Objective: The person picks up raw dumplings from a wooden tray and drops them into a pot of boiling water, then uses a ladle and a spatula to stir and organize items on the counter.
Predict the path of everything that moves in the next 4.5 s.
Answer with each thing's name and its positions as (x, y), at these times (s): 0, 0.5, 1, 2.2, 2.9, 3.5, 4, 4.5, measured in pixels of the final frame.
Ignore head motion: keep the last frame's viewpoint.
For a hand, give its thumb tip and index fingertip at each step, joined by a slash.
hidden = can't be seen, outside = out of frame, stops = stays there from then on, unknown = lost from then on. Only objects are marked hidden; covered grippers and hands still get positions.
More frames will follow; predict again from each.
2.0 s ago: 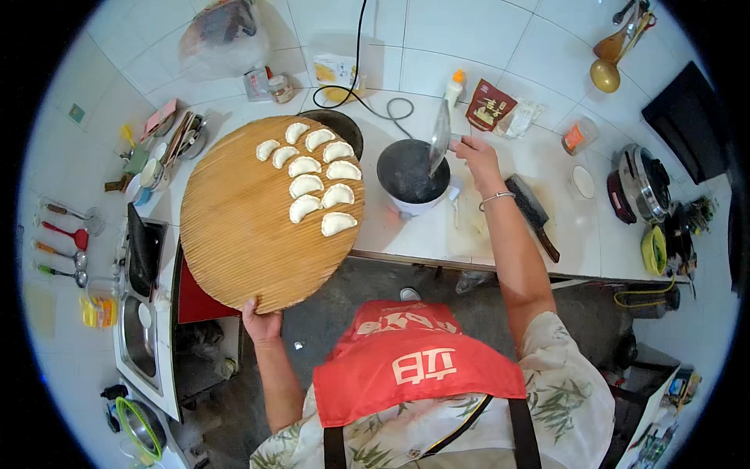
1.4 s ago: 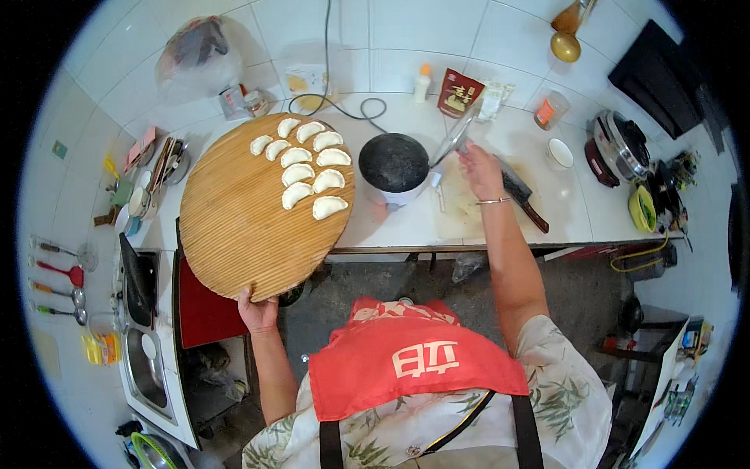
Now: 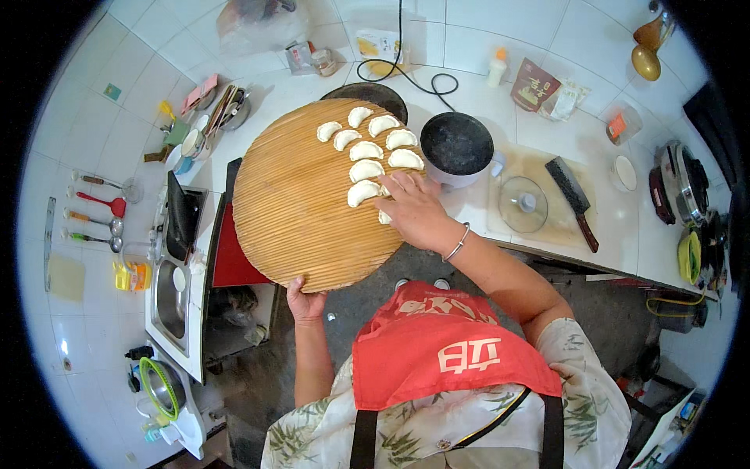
white dumpling: (401, 138) (401, 138) (401, 138) (401, 138) (401, 138) (403, 138) (416, 133) hidden
white dumpling: (405, 159) (405, 159) (405, 159) (405, 159) (397, 163) (396, 149) (406, 137) hidden
white dumpling: (387, 189) (410, 178) hidden hidden hidden hidden hidden hidden
white dumpling: (386, 216) (394, 185) (390, 193) hidden hidden hidden hidden hidden
left hand: (301, 278)/(303, 258) (301, 278)/(303, 256) (295, 280)/(298, 261) (301, 288)/(302, 268) (303, 295)/(302, 273) (294, 288)/(296, 268) (295, 280)/(298, 260) (302, 294)/(301, 273)
right hand: (394, 215)/(382, 199) (414, 186)/(416, 167) (401, 198)/(401, 185) (560, 156)/(559, 149) (403, 173)/(408, 163) (408, 155)/(404, 138) (417, 141)/(416, 134) (452, 87)/(446, 84)

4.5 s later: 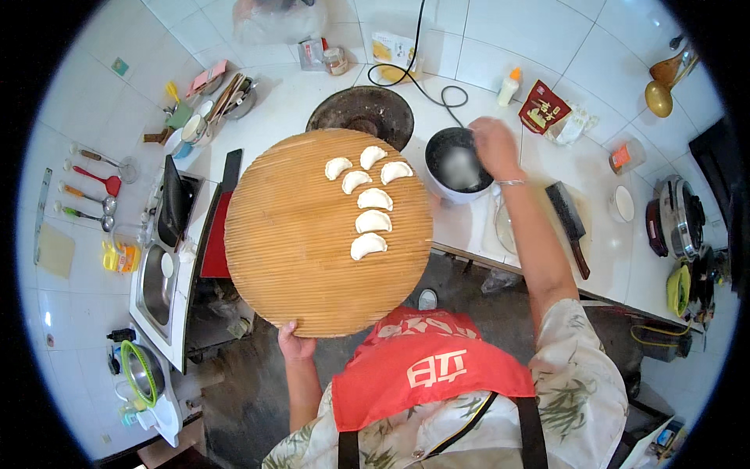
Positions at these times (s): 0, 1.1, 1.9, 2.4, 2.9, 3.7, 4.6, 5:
round bamboo tray: (328, 232) (333, 222) (331, 223) (336, 221) (313, 219) (324, 190) (324, 179) (319, 184)
white dumpling: (373, 156) (395, 159) (447, 176) hidden hidden hidden hidden hidden
white dumpling: (373, 220) (373, 220) (373, 220) (373, 220) (373, 220) (373, 220) (366, 193) (453, 160)
left hand: (293, 325)/(293, 301) (274, 309)/(279, 281) (293, 306)/(295, 282) (287, 300)/(290, 274) (267, 302)/(289, 277) (314, 266)/(313, 250) (313, 254)/(313, 238) (311, 259)/(309, 244)
right hand: (480, 132)/(474, 128) (405, 165)/(401, 151) (461, 160)/(463, 157) (447, 210)/(448, 204) (403, 228)/(394, 220) (374, 188)/(382, 178) (369, 193)/(377, 179) (460, 159)/(462, 151)

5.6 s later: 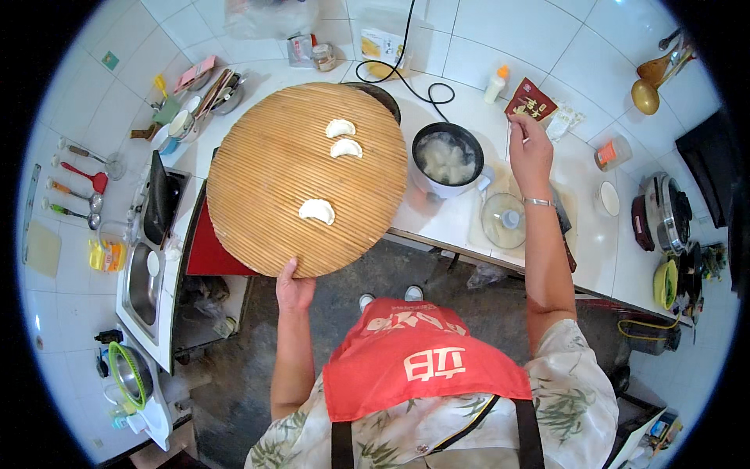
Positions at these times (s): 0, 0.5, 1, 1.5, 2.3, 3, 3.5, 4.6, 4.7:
round bamboo tray: (307, 179) (313, 182) (311, 189) (311, 185) (308, 189) (315, 181) (291, 189) (345, 169) (371, 161)
white dumpling: (346, 148) (348, 147) (364, 135) (438, 112) hidden hidden hidden hidden hidden
white dumpling: (316, 211) (316, 211) (316, 211) (316, 211) (316, 211) (368, 169) hidden hidden hidden
left hand: (296, 260)/(295, 244) (297, 270)/(296, 251) (289, 280)/(287, 262) (289, 272)/(289, 256) (293, 274)/(291, 257) (298, 262)/(296, 244) (279, 272)/(278, 256) (291, 266)/(295, 245) (303, 257)/(307, 234)
right hand: (512, 128)/(509, 123) (363, 162)/(366, 149) (371, 155)/(370, 146) (437, 135)/(441, 126) (489, 106)/(489, 106) (374, 187)/(377, 173) (491, 127)/(488, 123) (451, 185)/(437, 178) (474, 201)/(462, 191)

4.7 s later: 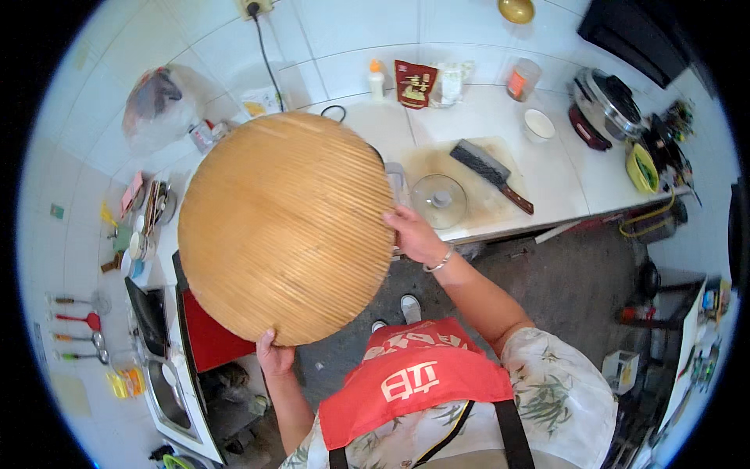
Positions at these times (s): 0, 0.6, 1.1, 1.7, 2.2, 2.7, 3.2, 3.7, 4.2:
round bamboo tray: (286, 227) (498, 209) (490, 189) (495, 183) stops
gold ladle: (516, 9) (516, 9) (516, 9) (516, 9) outside outside (486, 31) (407, 132) (398, 164)
left hand: (272, 331)/(270, 310) (440, 239)/(443, 225) (440, 219)/(439, 213) (436, 177)/(427, 174) (484, 63)/(478, 59) (488, 60)/(468, 44) (482, 83)/(473, 86) (337, 168)/(337, 157) (327, 182)/(319, 165)
right hand: (386, 216)/(374, 211) (559, 260)/(551, 251) (542, 235)/(540, 244) (548, 103)/(545, 108) outside outside (503, 18)/(496, 26) (529, 78)/(510, 89) (482, 178)/(468, 163)

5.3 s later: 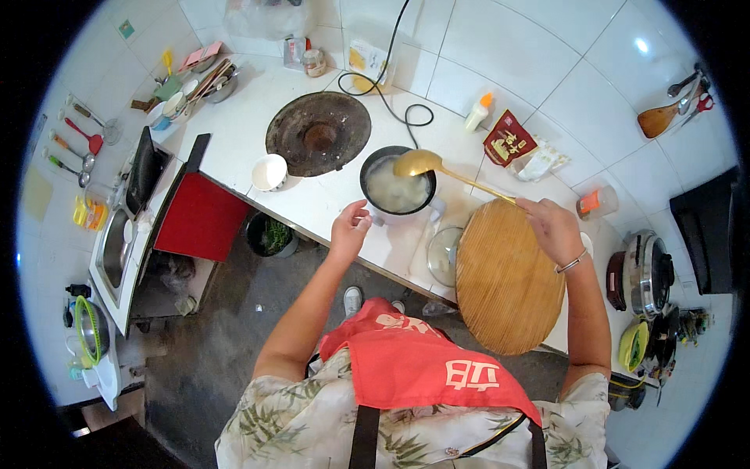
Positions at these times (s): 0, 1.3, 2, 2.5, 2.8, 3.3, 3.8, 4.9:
gold ladle: (455, 176) (433, 180) (432, 198) (464, 223) (437, 208) (469, 232) (498, 256) (672, 178)
left hand: (368, 220)/(364, 205) (434, 203)/(440, 204) (452, 219)/(452, 224) (479, 241)/(473, 248) (454, 226)/(449, 233) (460, 263)/(461, 264) (493, 271)/(489, 274) (486, 145)/(488, 157)
right hand: (534, 217)/(524, 203) (517, 259)/(517, 239) (476, 283)/(482, 263) (483, 307)/(493, 295) (467, 293)/(476, 279) (468, 321)/(474, 308) (481, 340)/(491, 323) (691, 142)/(680, 138)

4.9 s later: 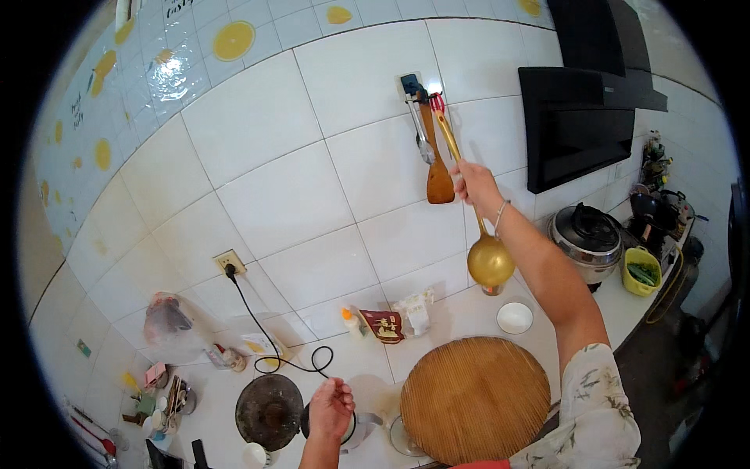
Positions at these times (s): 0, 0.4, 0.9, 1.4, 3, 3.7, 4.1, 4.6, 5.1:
gold ladle: (477, 213) (455, 193) (446, 187) (419, 199) hidden hidden hidden hidden hidden
red spatula: (101, 441) (101, 441) (101, 441) (101, 441) (101, 441) (98, 433) (98, 433) (92, 426) hidden
left hand: (330, 377)/(340, 381) (323, 326)/(337, 327) (337, 338)/(351, 339) (338, 366)/(347, 366) unknown
right hand: (459, 164)/(452, 176) (441, 137)/(436, 151) (443, 153)/(438, 165) (427, 250)/(421, 250) (112, 461)/(115, 464) (94, 431)/(96, 428) (94, 429)/(96, 428) (85, 420)/(86, 418) unknown

